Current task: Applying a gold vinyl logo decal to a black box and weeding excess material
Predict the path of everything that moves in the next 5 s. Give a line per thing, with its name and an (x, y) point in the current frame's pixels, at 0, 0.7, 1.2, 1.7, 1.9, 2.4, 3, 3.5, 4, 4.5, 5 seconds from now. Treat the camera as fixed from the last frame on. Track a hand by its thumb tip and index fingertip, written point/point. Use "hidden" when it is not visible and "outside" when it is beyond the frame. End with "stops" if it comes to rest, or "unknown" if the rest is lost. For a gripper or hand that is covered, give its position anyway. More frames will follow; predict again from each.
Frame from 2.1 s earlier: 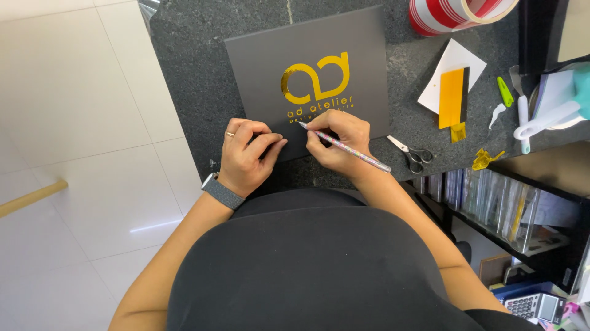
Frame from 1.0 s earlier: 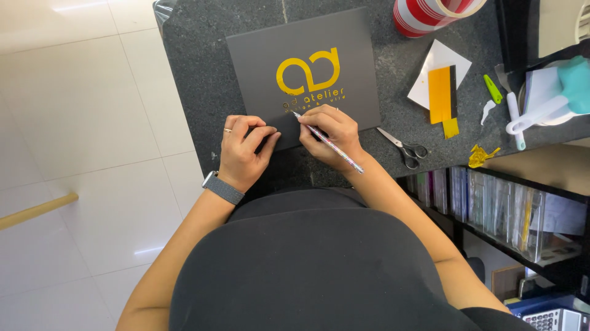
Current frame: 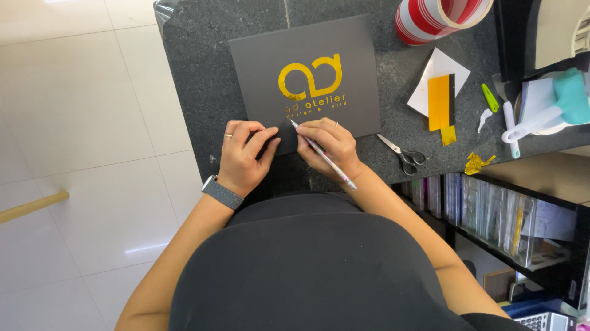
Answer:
floral weeding pen: (324, 155) (335, 151) (325, 146) (323, 147) (321, 147) (323, 149) (324, 149) (324, 149) (326, 145) stops
left hand: (277, 137)/(276, 129) (276, 133)/(281, 120) (290, 132)/(267, 79) (290, 134)/(268, 84) (289, 133)/(270, 90) (289, 132)/(284, 104) (290, 129)/(293, 113) (289, 130)/(292, 113) (289, 130)/(283, 106) (289, 129)/(275, 104) (288, 129)/(275, 105)
right hand: (299, 132)/(297, 134) (310, 128)/(307, 128) (299, 122)/(300, 124) stops

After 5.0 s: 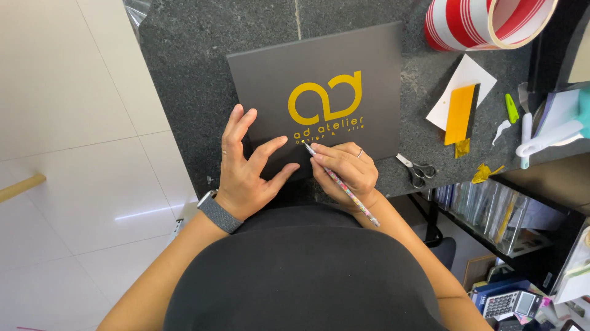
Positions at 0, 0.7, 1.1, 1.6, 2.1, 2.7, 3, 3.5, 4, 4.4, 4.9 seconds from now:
left hand: (299, 162)/(284, 138) (298, 162)/(283, 138) (297, 161)/(284, 139) (299, 160)/(286, 141) (298, 162)/(293, 147) (300, 162)/(283, 146) (300, 163)/(281, 147) (301, 164)/(281, 149) (300, 166)/(303, 147) (299, 166)/(295, 136) (299, 165)/(279, 128)

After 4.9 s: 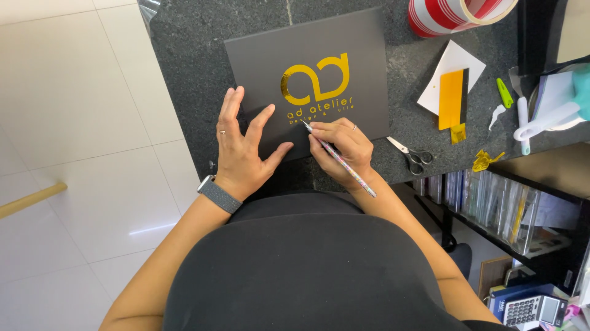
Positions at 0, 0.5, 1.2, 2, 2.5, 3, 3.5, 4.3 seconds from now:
left hand: (292, 141)/(271, 104) (292, 141)/(282, 110) (291, 140)/(301, 122) (290, 140)/(285, 106) (292, 139)/(280, 105) stops

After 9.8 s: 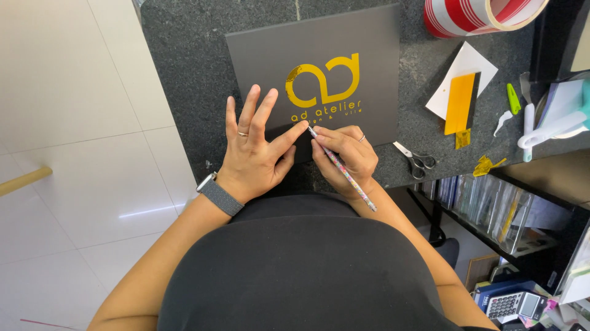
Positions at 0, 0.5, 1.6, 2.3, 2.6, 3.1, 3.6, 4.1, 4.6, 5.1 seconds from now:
floral weeding pen: (342, 169) (342, 169) (348, 163) (346, 163) (346, 163) (346, 165) (346, 166) (371, 161) (411, 161) (399, 169)
left hand: (294, 144)/(307, 123) (294, 145)/(307, 124) (295, 145)/(284, 103) (295, 145)/(283, 103) (294, 146)/(284, 103) (295, 146)/(285, 103) (295, 146)/(285, 103) (294, 145)/(308, 122) (299, 145)/(311, 126) (332, 156)/(335, 121)
right hand: (313, 138)/(316, 141) (313, 138)/(316, 140) (313, 132)/(315, 134) (312, 131)/(313, 134) (313, 131)/(314, 134) (314, 133)/(315, 136) (312, 134)/(314, 138) (335, 132)/(336, 133) (386, 125)/(391, 124) (377, 137)/(381, 136)

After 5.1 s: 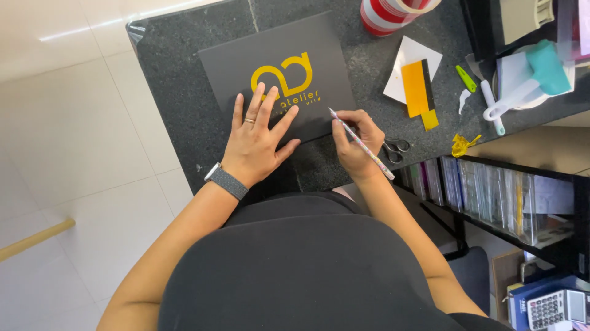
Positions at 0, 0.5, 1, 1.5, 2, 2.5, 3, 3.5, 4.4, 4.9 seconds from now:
floral weeding pen: (361, 143) (366, 135) (359, 125) (358, 128) (361, 127) (368, 127) (429, 144) (436, 114) (421, 131) (392, 143)
white backing sheet: (411, 68) (411, 68) (411, 68) (411, 68) (411, 68) (411, 68) (411, 68) (417, 70) (360, 112) (340, 117)
orange squeegee with black edge: (418, 88) (418, 88) (418, 88) (418, 88) (418, 88) (418, 88) (418, 88) (427, 85) (432, 91) (432, 91)
left hand: (300, 141)/(296, 108) (302, 136)/(291, 112) (322, 126)/(317, 99) (322, 125)/(318, 98) (322, 126)/(319, 100) (325, 130)/(315, 101) (381, 140)/(372, 139) (401, 86)/(401, 60) (353, 134)/(355, 116) (335, 147)/(332, 130)
right hand: (336, 119)/(339, 117) (336, 114)/(338, 110) (326, 106)/(329, 106) (326, 107)/(328, 109) (328, 108)/(329, 109) (334, 113)/(335, 112) (392, 138)/(393, 135) (420, 103)/(437, 89) (387, 126)/(386, 119) (359, 141)/(359, 136)

